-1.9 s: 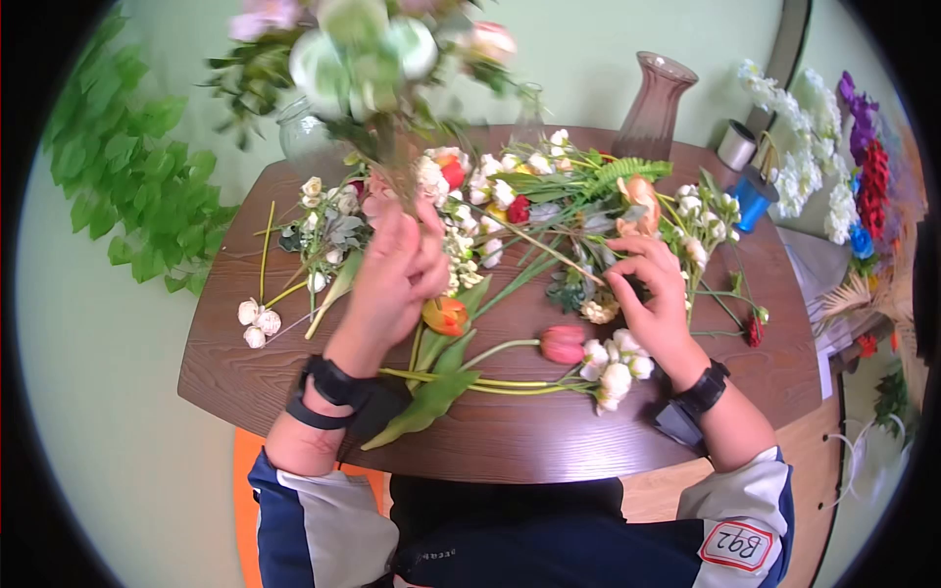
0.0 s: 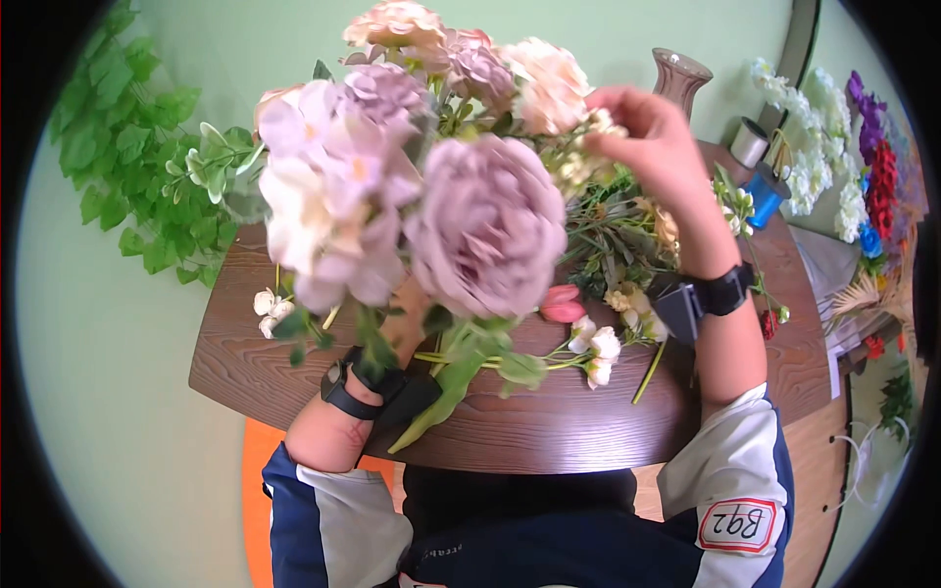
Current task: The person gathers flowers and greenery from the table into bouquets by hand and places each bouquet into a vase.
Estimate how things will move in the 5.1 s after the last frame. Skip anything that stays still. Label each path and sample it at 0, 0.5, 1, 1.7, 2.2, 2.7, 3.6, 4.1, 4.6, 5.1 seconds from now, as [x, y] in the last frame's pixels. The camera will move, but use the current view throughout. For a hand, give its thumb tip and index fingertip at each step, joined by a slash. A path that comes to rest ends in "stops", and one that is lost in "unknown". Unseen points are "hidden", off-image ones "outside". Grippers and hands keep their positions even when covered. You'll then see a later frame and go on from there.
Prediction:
pink and lilac bouquet: [419, 184] [465, 239] [511, 269] [491, 239] [480, 249] [461, 241] [452, 260] [462, 241] [492, 237] [416, 204]
white berry sprig with leaves: [578, 147] [689, 100] [760, 124] [669, 125] [644, 130] [647, 159] [547, 172] [587, 160] [619, 142] [487, 65]
left hand: [431, 272]/[431, 266] [437, 262]/[448, 240] [447, 276]/[462, 258] [446, 277]/[465, 265] [428, 286]/[448, 275] [417, 269]/[435, 256] [391, 306]/[407, 291] [424, 258]/[440, 243] [434, 250]/[451, 235] [406, 241]/[423, 227]
right hand: [590, 140]/[583, 112] [757, 86]/[760, 59] [826, 108]/[835, 100] [695, 122]/[703, 120] [686, 128]/[678, 78] [679, 182]/[617, 66] [639, 196]/[603, 103] [641, 191]/[601, 102] [648, 156]/[641, 98] [632, 166]/[611, 64]

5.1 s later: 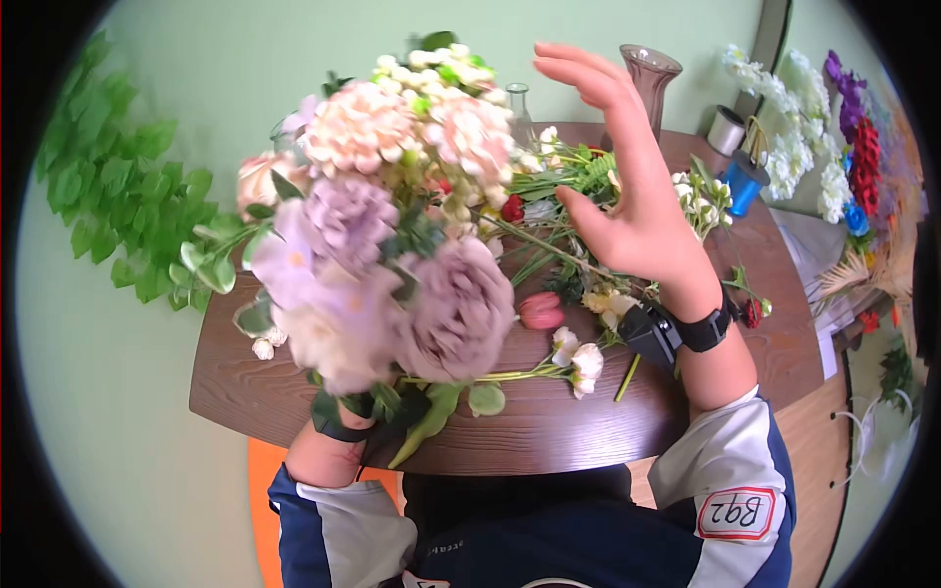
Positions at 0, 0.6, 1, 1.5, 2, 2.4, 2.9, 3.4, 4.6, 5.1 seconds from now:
pink and lilac bouquet: [382, 228] [469, 268] [463, 247] [403, 263] [217, 242] [178, 256] [388, 245] [301, 276] [254, 205] [216, 239]
white berry sprig with leaves: [441, 85] [593, 149] [594, 132] [454, 135] [259, 140] [173, 223] [427, 190] [339, 225] [263, 196] [222, 231]
white berry sprig with leaves: [670, 263] [670, 263] [670, 263] [670, 263] [670, 263] [670, 263] hidden hidden [629, 95] [695, 123]
left hand: [376, 265]/[391, 250] [358, 296]/[372, 281] [351, 278]/[366, 264] [340, 327]/[358, 315] [283, 263]/[310, 257] [268, 248]/[268, 274] [328, 252]/[306, 233] [296, 280]/[289, 267] [319, 242]/[328, 289] [298, 239]/[302, 277]
right hand: [582, 179]/[547, 82] [474, 339]/[457, 276] [488, 357]/[465, 303] [422, 333]/[394, 292] [394, 327]/[386, 316] [430, 346]/[414, 336] [522, 222]/[547, 199] [535, 186]/[521, 178] [475, 322]/[436, 307] [556, 179]/[539, 171]

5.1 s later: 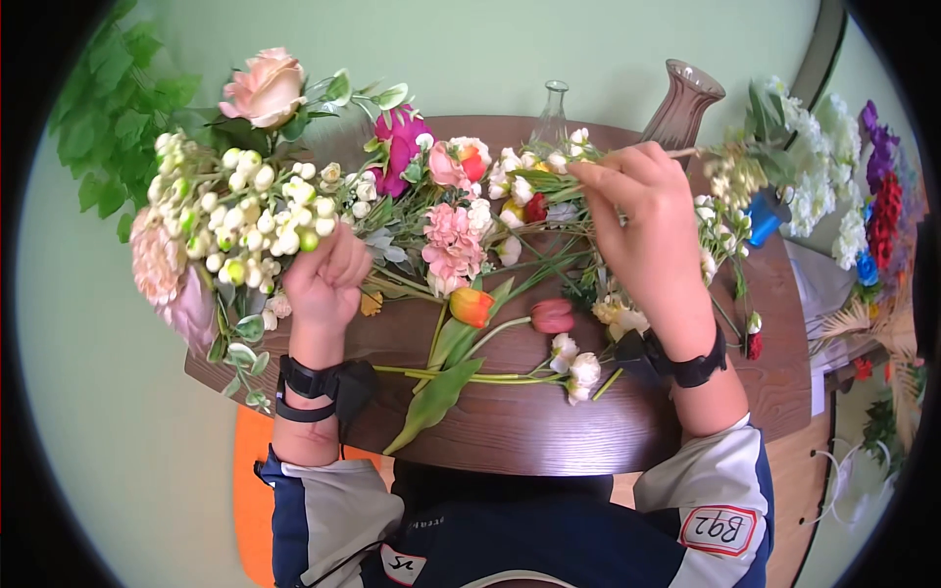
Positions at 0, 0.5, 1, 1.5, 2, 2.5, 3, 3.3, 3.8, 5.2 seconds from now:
pink and lilac bouquet: [235, 213] [259, 185] [325, 241] [345, 261] [328, 267] [345, 278] [380, 284] [373, 288] [331, 240] [266, 231]
white berry sprig with leaves: [243, 206] [336, 133] [421, 180] [435, 235] [384, 263] [411, 286] [455, 279] [445, 289] [382, 195] [296, 164]
white berry sprig with leaves: [743, 169] [705, 323] stops
orange tulip: [470, 307] [470, 307] [487, 277] [581, 223] [618, 186] [592, 222] [551, 228] [536, 222] [462, 125] [321, 61]
dusky pink tulip: [553, 316] [553, 316] [553, 316] [553, 316] [553, 316] [553, 316] [553, 316] [553, 316] [540, 316] [746, 124]
small white flower stem: [576, 367] [576, 367] [576, 367] [576, 367] [576, 367] [576, 367] [576, 367] [576, 367] [576, 367] [621, 386]
left hand: [323, 221]/[324, 261] [316, 214]/[339, 210] [315, 232]/[333, 224] [316, 227]/[329, 216] [311, 222]/[319, 208] [319, 230]/[320, 214] [329, 241]/[326, 223] [331, 253]/[326, 234] [333, 270]/[325, 250] [325, 289]/[307, 262]
right hand: [597, 196]/[582, 186] [501, 285]/[505, 263] [487, 288]/[480, 263] [587, 200]/[577, 185] [619, 166]/[608, 156] [601, 212]/[580, 179] [554, 225]/[538, 186] [571, 210]/[556, 185] [546, 315]/[549, 300] [712, 143]/[729, 102]

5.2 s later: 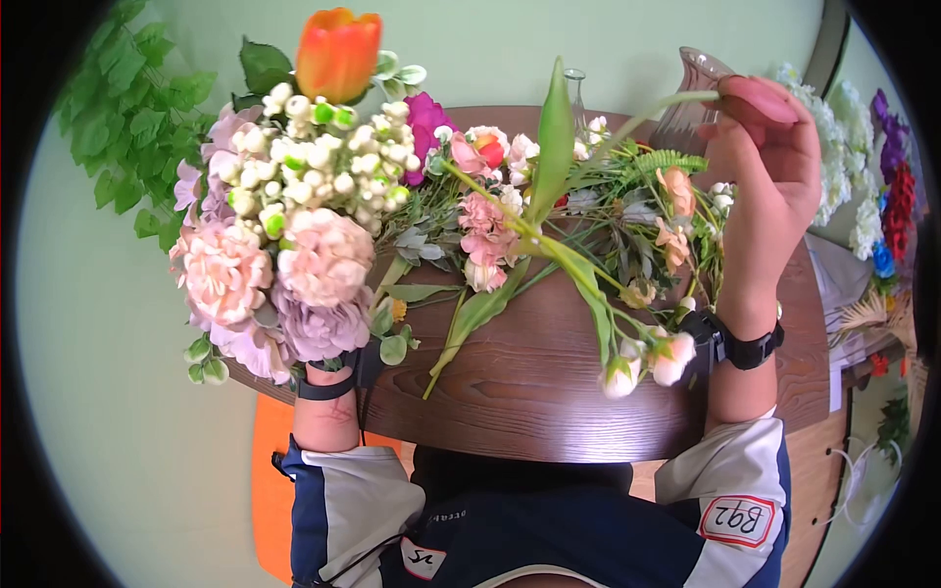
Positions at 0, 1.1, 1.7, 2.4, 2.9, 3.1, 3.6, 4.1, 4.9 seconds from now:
pink and lilac bouquet: [287, 220] [303, 210] [293, 210] [301, 213] [317, 217] [343, 254] [356, 261] [432, 292] [446, 304]
white berry sprig with leaves: [316, 154] [334, 128] [320, 121] [324, 125] [357, 142] [393, 231] [393, 246] [498, 304] [514, 330]
orange tulip: [338, 54] [358, 41] [337, 41] [352, 44] [402, 49] [482, 132] [471, 124] [575, 181] [601, 215]
dusky pink tulip: [759, 101] [689, 204] [707, 177] [729, 140] [812, 141] [713, 46] [673, 110] [724, 155] [702, 259]
small white flower stem: [647, 363] [597, 323] [568, 259] [620, 184] [651, 176] stops
small white flower stem: hidden [652, 376] [640, 357] [579, 326] stops
left hand: [346, 278]/[329, 251] [324, 257]/[331, 238] [364, 250]/[326, 234] [367, 240]/[336, 235] [313, 248]/[306, 232] [309, 237]/[301, 219] [312, 218]/[302, 197] [332, 212]/[323, 189] [351, 212]/[343, 186]
right hand: [727, 119]/[741, 79] [534, 266]/[537, 230] [601, 162]/[602, 145] [826, 108]/[828, 88] [649, 152]/[616, 138] [547, 241]/[529, 232] [504, 304]/[479, 294] [500, 288]/[464, 251] [511, 245]/[484, 212]

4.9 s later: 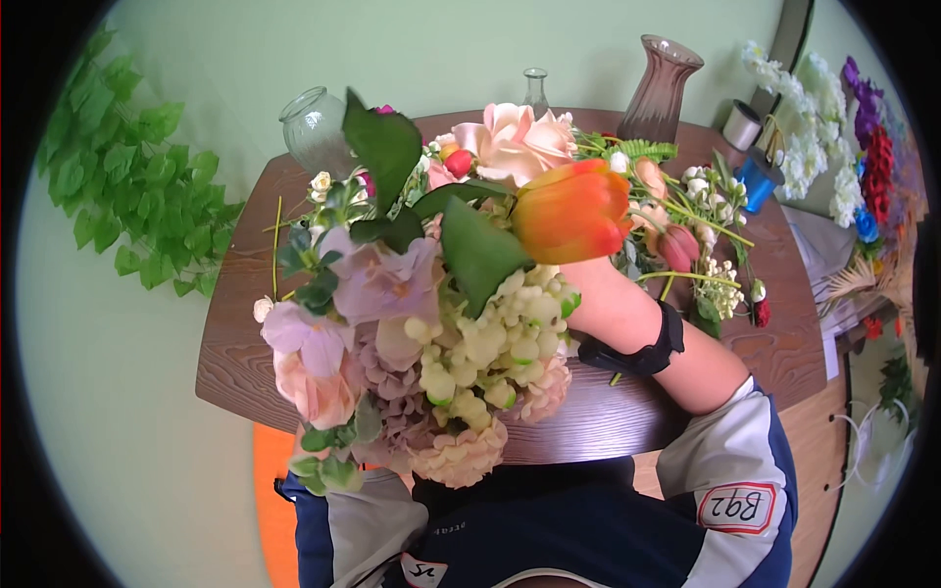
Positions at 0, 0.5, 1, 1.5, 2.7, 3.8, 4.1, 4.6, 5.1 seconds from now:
pink and lilac bouquet: [426, 316] [378, 311] [417, 311] [382, 279] hidden hidden hidden hidden hidden
white berry sprig with leaves: [497, 335] [438, 348] [491, 325] [457, 265] hidden hidden hidden hidden hidden
orange tulip: [573, 212] [486, 209] [560, 249] [538, 203] hidden hidden hidden hidden hidden
dusky pink tulip: [676, 247] [674, 182] [685, 206] [668, 211] [650, 237] [631, 192] [617, 166] [590, 202] [577, 199]
left hand: [324, 233]/[313, 208] [334, 228]/[322, 200] [351, 236]/[339, 207] [373, 235]/[362, 202] unknown
right hand: [482, 252]/[450, 222] [561, 176]/[554, 161] [576, 196]/[576, 196] [564, 212]/[563, 209] [541, 221]/[525, 210] [570, 180]/[580, 166] [579, 162]/[589, 149] [539, 203]/[556, 187] [531, 203]/[546, 179]

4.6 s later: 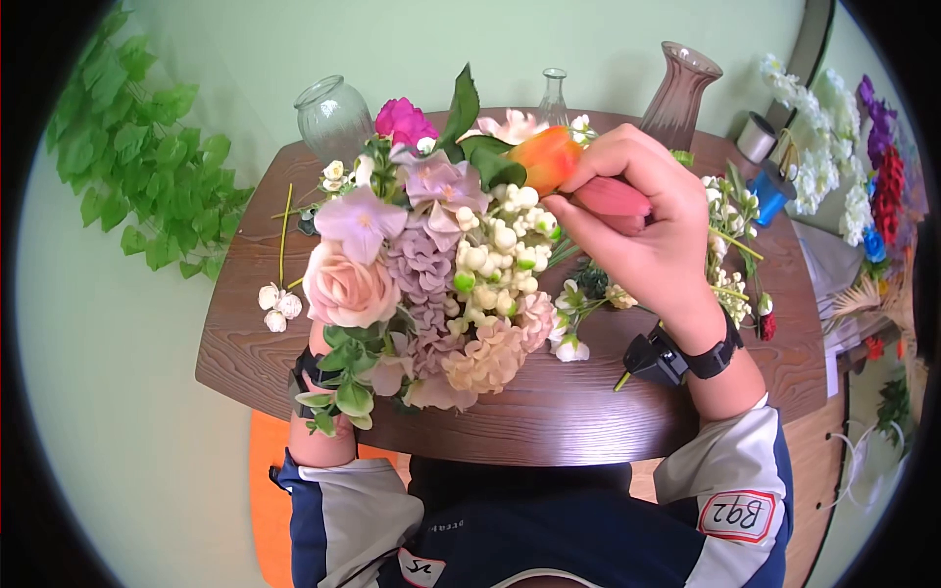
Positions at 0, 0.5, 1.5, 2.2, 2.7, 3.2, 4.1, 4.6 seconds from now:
pink and lilac bouquet: hidden hidden hidden hidden [441, 297] [430, 293] [399, 276] [396, 254]
white berry sprig with leaves: hidden hidden hidden hidden [513, 312] [505, 301] [459, 285] [453, 247]
orange tulip: hidden hidden hidden hidden [525, 197] [581, 184] [510, 179] [515, 161]
dusky pink tulip: [612, 204] [598, 201] [579, 208] [567, 220] [575, 221] [589, 226] [522, 235] [531, 219]
right hand: [559, 202]/[578, 187] [551, 201]/[569, 178] [550, 229]/[578, 175] [547, 233]/[569, 134] [548, 226]/[535, 165] [579, 209]/[594, 161] [540, 266]/[539, 154] [546, 244]/[535, 150]

